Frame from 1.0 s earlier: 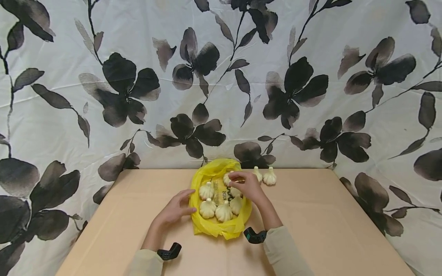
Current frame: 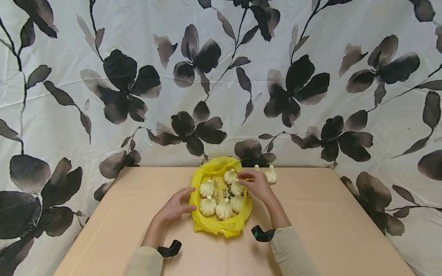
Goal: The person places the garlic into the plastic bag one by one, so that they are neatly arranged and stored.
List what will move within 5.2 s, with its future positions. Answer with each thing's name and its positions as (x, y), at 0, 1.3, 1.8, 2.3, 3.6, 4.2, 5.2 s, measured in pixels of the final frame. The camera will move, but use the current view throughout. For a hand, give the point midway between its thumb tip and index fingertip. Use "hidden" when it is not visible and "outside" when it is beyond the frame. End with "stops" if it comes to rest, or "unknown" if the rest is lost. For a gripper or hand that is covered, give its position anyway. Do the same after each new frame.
white garlic bulb: (257, 169) (257, 169) (257, 169) (257, 169) (257, 169) (258, 179) (263, 171)
right hand: (237, 178) (250, 172) (253, 169) (257, 166) (259, 171) (257, 171) (257, 167)

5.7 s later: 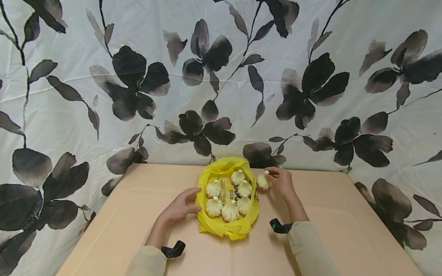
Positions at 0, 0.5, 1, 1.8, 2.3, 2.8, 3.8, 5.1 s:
white garlic bulb: (263, 181) (263, 180) (260, 176) (251, 170) (245, 169) (239, 169) (231, 174) (226, 178)
right hand: (265, 173) (264, 171) (261, 167) (251, 161) (244, 161) (238, 161) (229, 166) (224, 169)

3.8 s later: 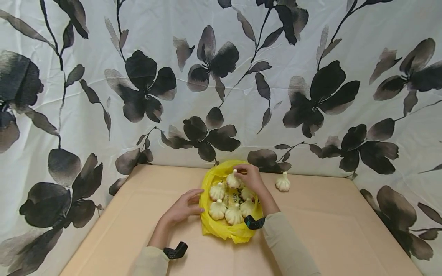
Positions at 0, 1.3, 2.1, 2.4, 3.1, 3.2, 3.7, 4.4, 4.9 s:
right hand: (232, 172) (227, 175) (233, 174) (236, 175) (244, 174) (246, 174) (259, 175) (270, 177) (274, 177)

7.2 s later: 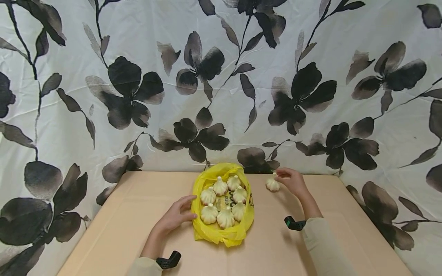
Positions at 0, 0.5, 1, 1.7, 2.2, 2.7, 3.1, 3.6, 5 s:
white garlic bulb: (273, 184) (273, 184) (272, 183) (272, 181) (272, 182) (272, 183) (271, 186) (266, 187) (264, 199)
right hand: (276, 175) (277, 174) (276, 174) (273, 175) (273, 176) (273, 176) (273, 177) (270, 179) (260, 183)

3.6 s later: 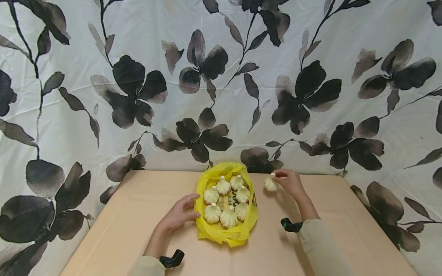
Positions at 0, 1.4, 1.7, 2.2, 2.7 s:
white garlic bulb: (271, 183) (263, 188) (256, 189) (248, 190) hidden
right hand: (273, 177) (263, 180) (257, 181) (249, 181) unknown

